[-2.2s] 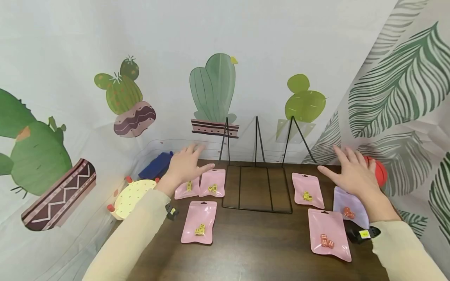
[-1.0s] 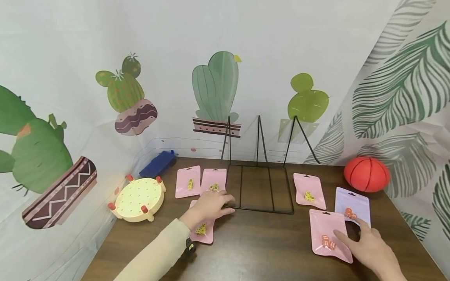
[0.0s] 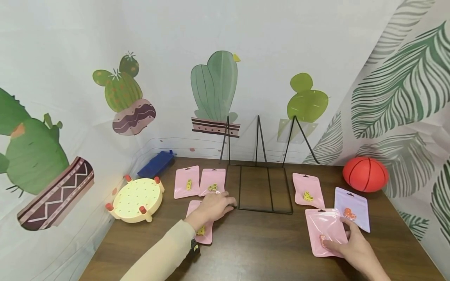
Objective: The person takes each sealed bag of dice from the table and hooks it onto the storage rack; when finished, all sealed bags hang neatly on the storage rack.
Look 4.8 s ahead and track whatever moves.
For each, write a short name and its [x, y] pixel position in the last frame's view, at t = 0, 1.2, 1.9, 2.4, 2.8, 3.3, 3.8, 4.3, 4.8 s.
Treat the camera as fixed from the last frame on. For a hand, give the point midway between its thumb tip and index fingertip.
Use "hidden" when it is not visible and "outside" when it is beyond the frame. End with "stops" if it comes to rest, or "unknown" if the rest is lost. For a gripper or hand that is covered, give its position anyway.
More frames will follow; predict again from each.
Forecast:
pink bag with orange dice: [326, 232] [318, 219] [318, 198] [319, 190] [317, 186] [310, 175] [302, 155] [299, 143] [299, 144]
right hand: [335, 231] [326, 227] [327, 209] [327, 200] [326, 196] [317, 184] [309, 166] [304, 155] [306, 157]

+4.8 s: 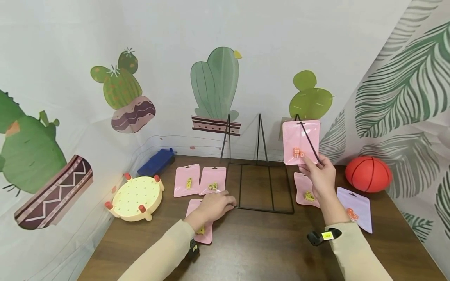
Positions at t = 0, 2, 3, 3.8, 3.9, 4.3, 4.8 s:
purple bag with orange dice: [356, 209] [353, 205] [354, 213] [355, 215] [355, 212] [354, 207] [346, 201]
right hand: [309, 156] [359, 205] [366, 212] [360, 219] [360, 218] [359, 213] [350, 206]

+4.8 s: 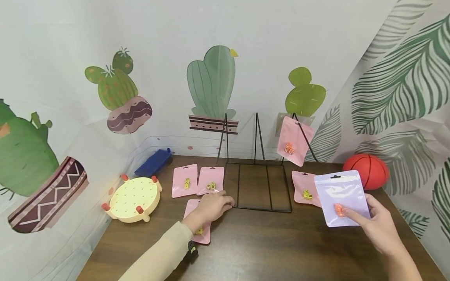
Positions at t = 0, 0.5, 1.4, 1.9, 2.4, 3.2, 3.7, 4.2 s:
purple bag with orange dice: [342, 199] [326, 195] [318, 183] [312, 176] [304, 157] [302, 149] stops
right hand: [347, 204] [332, 199] [323, 189] [318, 181] [310, 164] [309, 165] [316, 175] [317, 186]

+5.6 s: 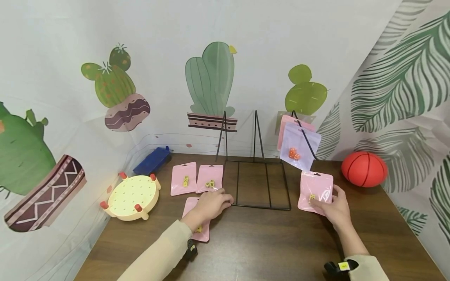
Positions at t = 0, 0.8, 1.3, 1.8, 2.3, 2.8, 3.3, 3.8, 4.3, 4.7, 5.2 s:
pink bag with yellow dice: [315, 192] [323, 199] [314, 201] [292, 193] [271, 186] [265, 181] [263, 173] [260, 157] [258, 143] [257, 137] [257, 136]
right hand: [325, 194] [327, 203] [319, 207] [299, 200] [280, 194] [274, 188] [271, 179] [268, 165] [266, 154] stops

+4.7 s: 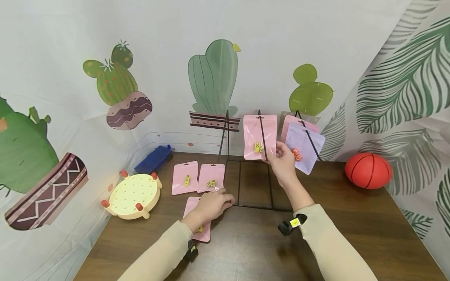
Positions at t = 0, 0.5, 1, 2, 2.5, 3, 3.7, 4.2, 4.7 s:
left hand: [234, 204] [234, 204] [234, 204] [234, 204] [228, 201] [200, 209] [196, 214] [200, 221] [204, 222]
right hand: [269, 147] [268, 150] [271, 161] [280, 196] [279, 208] stops

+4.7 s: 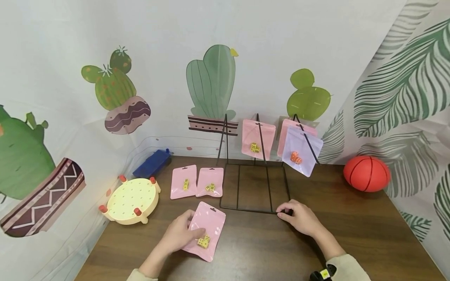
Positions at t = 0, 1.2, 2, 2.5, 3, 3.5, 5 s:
pink bag with yellow dice: [205, 230] [248, 207] [261, 187] [263, 182] [260, 167] [259, 153] [260, 151]
left hand: [203, 227] [243, 207] [255, 189] [257, 183] [256, 168] [255, 154] [204, 170]

